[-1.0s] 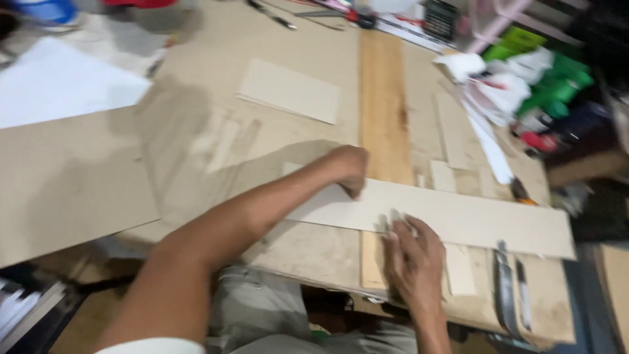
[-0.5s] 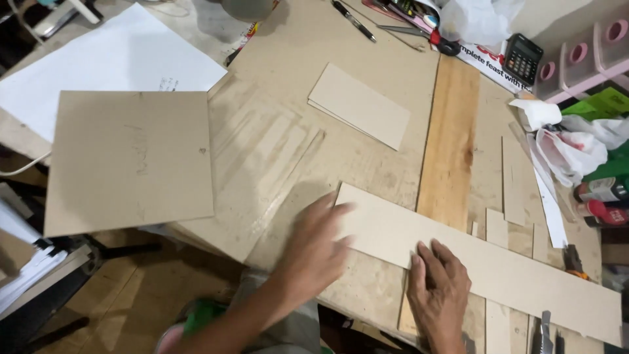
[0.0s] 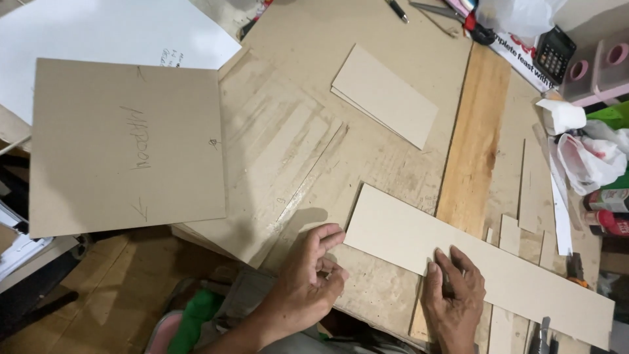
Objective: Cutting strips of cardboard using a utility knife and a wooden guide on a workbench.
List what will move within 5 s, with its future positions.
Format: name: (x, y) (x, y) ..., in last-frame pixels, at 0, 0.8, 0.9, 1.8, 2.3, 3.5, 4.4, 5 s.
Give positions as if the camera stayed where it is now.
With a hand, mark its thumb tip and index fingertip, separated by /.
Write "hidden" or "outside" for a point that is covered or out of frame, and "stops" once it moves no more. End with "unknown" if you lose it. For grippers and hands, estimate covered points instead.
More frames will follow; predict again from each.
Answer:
long cardboard strip: (477, 264) (483, 263) (481, 264) (489, 266) (491, 271) (500, 272) (506, 284) (543, 329)
black utility knife: (541, 339) (541, 339) (541, 339) (541, 339) (540, 349) (473, 289) outside outside
left hand: (345, 276)/(339, 230) (334, 247)/(366, 204) (332, 246)/(359, 209) (435, 262)/(444, 236) (443, 271)/(449, 237) (442, 282)/(452, 236) (433, 274)/(455, 241) (458, 281)/(470, 295)
right hand: (431, 269)/(435, 254) (430, 264)/(437, 249) (430, 266)/(437, 250) (441, 269)/(445, 252) outside/(553, 352) (465, 301)/(479, 278) outside outside

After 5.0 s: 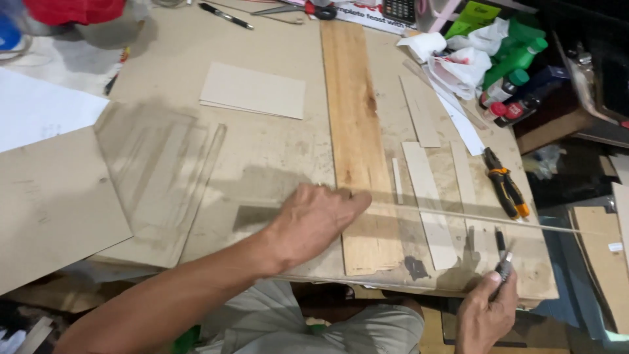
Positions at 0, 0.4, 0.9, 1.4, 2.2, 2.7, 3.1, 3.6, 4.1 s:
long cardboard strip: (408, 207) (302, 155) (328, 158) (444, 210) (467, 89) (371, 54) (389, 44) (374, 37) (351, 37)
black utility knife: (502, 271) (489, 259) (485, 266) (507, 309) (479, 253) (457, 258) stops
left hand: (328, 201)/(347, 208) (256, 175)/(272, 168) (270, 178)/(298, 160) (365, 186)/(393, 194) (345, 163)/(347, 137) (311, 174)/(312, 152) (306, 175)/(309, 164) (304, 165)/(313, 143) (316, 137)/(312, 151)
right hand: (499, 276)/(507, 264) (484, 264)/(499, 254) (481, 262)/(491, 250) (502, 309)/(514, 307) (471, 255)/(489, 240) (304, 199)/(334, 158) (321, 198)/(322, 187) (303, 191)/(302, 184) (339, 189)/(342, 190)

